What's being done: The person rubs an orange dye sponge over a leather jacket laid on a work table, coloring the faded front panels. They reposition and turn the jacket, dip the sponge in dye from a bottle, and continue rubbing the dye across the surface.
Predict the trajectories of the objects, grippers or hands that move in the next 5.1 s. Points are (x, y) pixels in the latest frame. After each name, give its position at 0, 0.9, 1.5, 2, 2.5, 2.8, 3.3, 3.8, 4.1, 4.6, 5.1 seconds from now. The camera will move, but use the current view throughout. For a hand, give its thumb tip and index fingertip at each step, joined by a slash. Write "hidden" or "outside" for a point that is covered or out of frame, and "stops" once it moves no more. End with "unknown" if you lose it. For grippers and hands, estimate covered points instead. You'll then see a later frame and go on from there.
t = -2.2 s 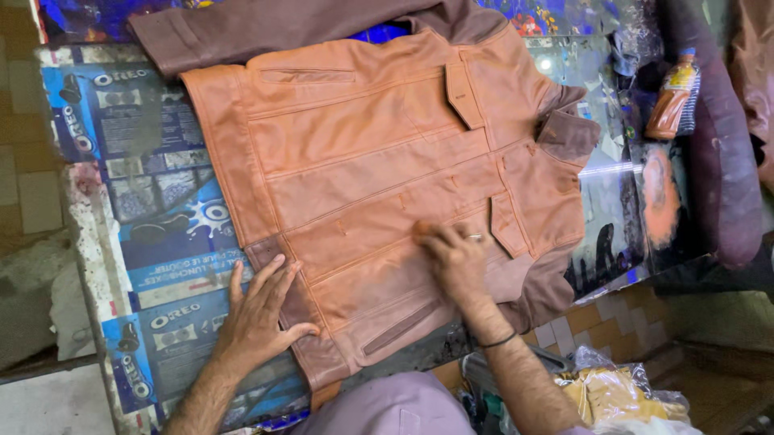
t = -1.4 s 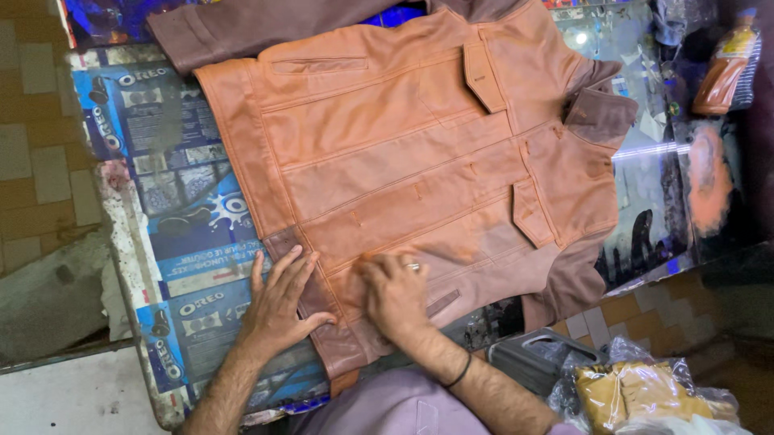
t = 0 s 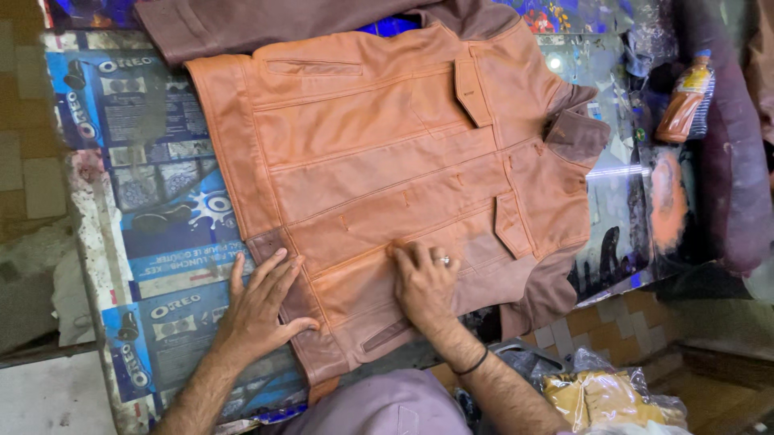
orange dye sponge: (400, 248) (470, 221) (476, 217) (395, 248) (330, 280) (351, 260) (324, 265) (472, 218) (481, 216) (514, 256) (504, 307)
left hand: (317, 330)/(296, 261) (315, 328)/(298, 262) (319, 329)/(301, 262) (320, 327)/(303, 258) (320, 325)/(304, 258) (321, 325)/(304, 255) (319, 326)/(301, 253) (311, 327)/(293, 259) (300, 314)/(286, 261) (432, 228)/(440, 209) (484, 169)/(484, 162)
right hand: (401, 264)/(394, 246) (470, 232)/(465, 220) (471, 227)/(469, 219) (396, 262)/(391, 251) (337, 294)/(328, 278) (354, 280)/(349, 265) (348, 277)/(328, 267) (468, 233)/(462, 223) (472, 231)/(469, 222) (524, 259)/(525, 243) (518, 311)/(516, 293)

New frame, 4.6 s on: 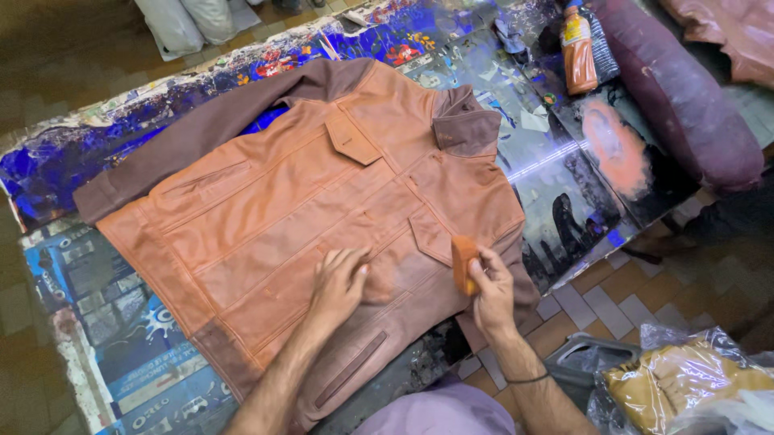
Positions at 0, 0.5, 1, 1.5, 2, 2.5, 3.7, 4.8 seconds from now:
orange dye sponge: (464, 262) (482, 314) (431, 241) (379, 270) (373, 253) (332, 272) (364, 269) (429, 270)
left hand: (365, 267)/(367, 247) (409, 193)/(414, 185) (453, 172)/(460, 170) (455, 173)/(466, 178) (277, 299)/(268, 285) (256, 341)/(241, 309) (252, 339)/(239, 307) (230, 342)/(202, 317)
right hand: (474, 261)/(471, 245) (497, 314)/(490, 296) (433, 259)/(431, 245) (399, 274)/(382, 270) (391, 260)/(374, 255) (350, 282)/(331, 282) (373, 278)/(362, 271) (437, 283)/(436, 268)

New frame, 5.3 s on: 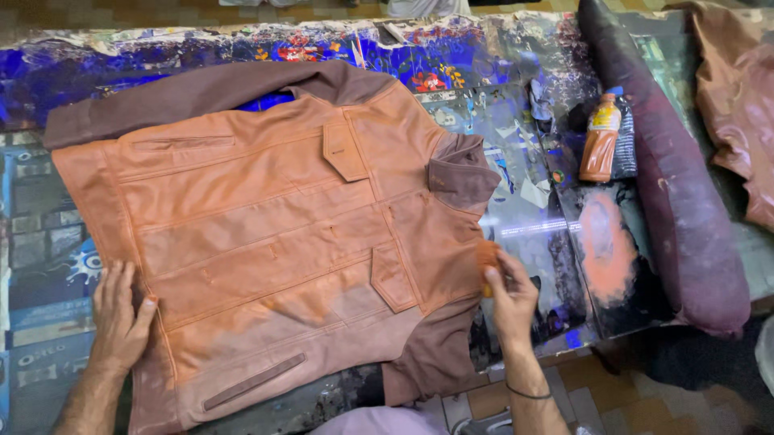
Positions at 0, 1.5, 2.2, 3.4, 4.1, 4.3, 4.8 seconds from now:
orange dye sponge: (487, 263) (425, 194) (430, 190) (424, 197) (430, 199) (411, 195) (403, 222)
left hand: (159, 295)/(133, 259) (152, 286)/(102, 256) (151, 282)/(105, 256) (150, 280)/(104, 260) (149, 281)/(108, 261) (151, 283)/(108, 258) (150, 283)/(109, 264)
right hand: (490, 269)/(499, 251) (427, 208)/(421, 200) (443, 195)/(438, 189) (429, 203)/(424, 196) (436, 204)/(434, 199) (423, 196)/(420, 189) (418, 220)/(413, 214)

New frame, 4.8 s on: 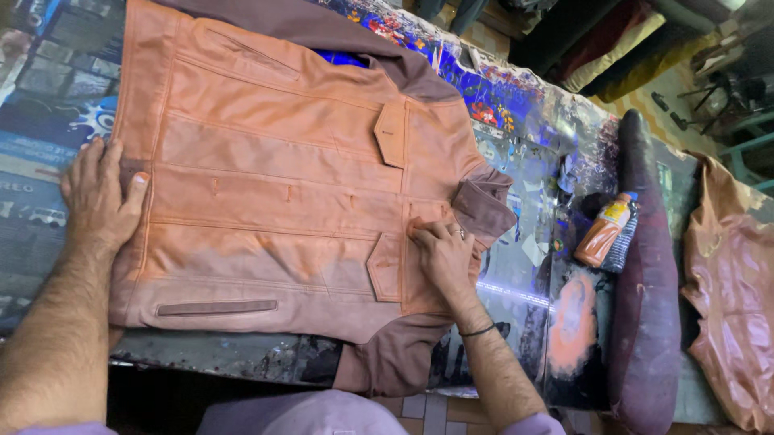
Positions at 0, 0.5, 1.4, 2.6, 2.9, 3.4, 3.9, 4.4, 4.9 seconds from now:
orange and brown leather jacket: (296, 187) (296, 187) (306, 189) (321, 196) (324, 192) (324, 187) (259, 155) (172, 141) (184, 160)
orange dye sponge: (417, 227) (522, 274) (544, 341) stops
left hand: (148, 176)/(117, 139) (145, 173)/(113, 141) (126, 182)/(85, 113) (161, 184)/(151, 130) (163, 182)/(166, 147) (182, 171)/(191, 146) (81, 70)/(84, 36) (220, 254)/(208, 238) (229, 287)/(229, 273)
right hand: (426, 233)/(423, 226) (511, 282)/(525, 272) (420, 343)/(463, 329) (427, 350)/(461, 361) (449, 318)/(493, 336) (457, 281)/(516, 292) (420, 168)/(467, 99) outside (442, 242)/(464, 215)

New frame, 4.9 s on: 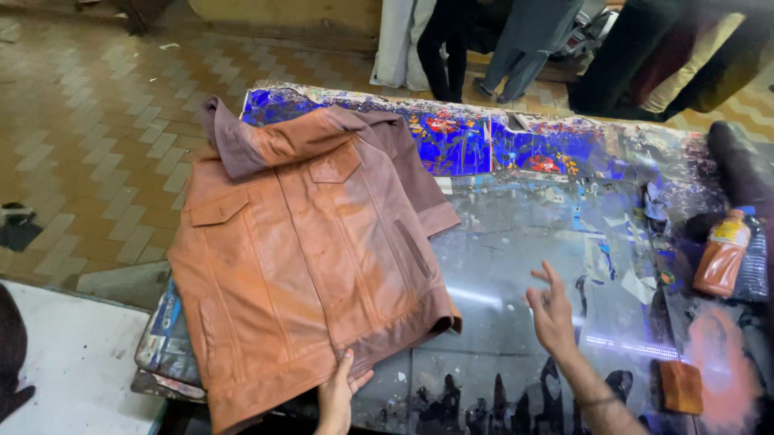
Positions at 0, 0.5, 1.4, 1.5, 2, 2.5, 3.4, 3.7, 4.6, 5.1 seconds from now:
orange and brown leather jacket: (308, 254) (312, 236) (351, 267) (351, 267) (351, 267) (351, 267) (343, 277) (349, 263) (379, 327) (376, 323)
left hand: (348, 352)/(346, 341) (377, 299)/(375, 290) (481, 374)/(491, 387) (482, 428)/(474, 413) (382, 384)/(354, 344) (335, 312)/(316, 280) (204, 267)/(174, 249) (192, 280)/(176, 282) outside (367, 367)/(367, 342)
right hand: (530, 290)/(546, 261) (538, 331)/(552, 308) (528, 331)/(545, 306) (523, 337)/(542, 312) (523, 341)/(541, 317) (527, 342)/(551, 324) outside/(441, 434) outside/(441, 431) outside outside/(612, 431)

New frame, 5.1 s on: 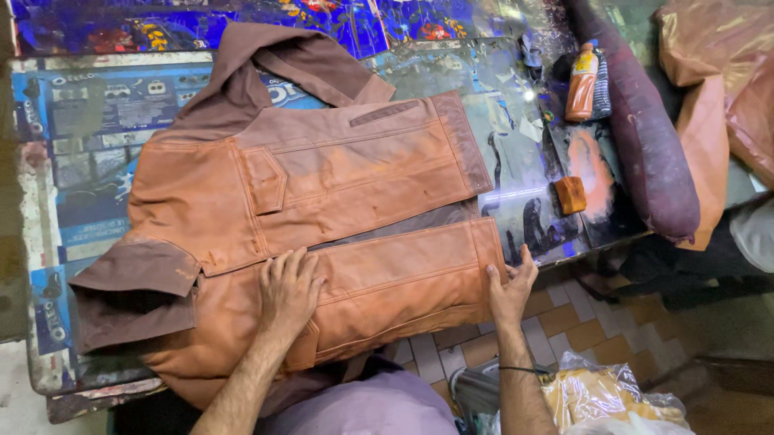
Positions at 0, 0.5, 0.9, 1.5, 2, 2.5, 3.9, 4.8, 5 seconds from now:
orange and brown leather jacket: (314, 236) (310, 239) (306, 240) (299, 247) (297, 252) (300, 253) (292, 251) (286, 242) (282, 241)
orange dye sponge: (570, 195) (570, 195) (568, 186) (469, 233) (443, 236) (449, 231) (537, 191) (555, 190) (555, 190)
left hand: (323, 277)/(315, 254) (328, 261)/(317, 255) (324, 255)/(317, 247) (406, 255)/(423, 229) (405, 255)/(424, 224) (404, 253)/(422, 223) (395, 244)/(413, 226) (379, 231)/(374, 220) (365, 220)/(348, 213)
right hand: (491, 267)/(527, 245) (488, 247)/(521, 225) (541, 197)/(569, 180) (455, 266)/(461, 249) (433, 259)/(440, 245) (434, 258)/(441, 243) (521, 208)/(543, 187) (455, 102)/(453, 84) (444, 78)/(440, 66)

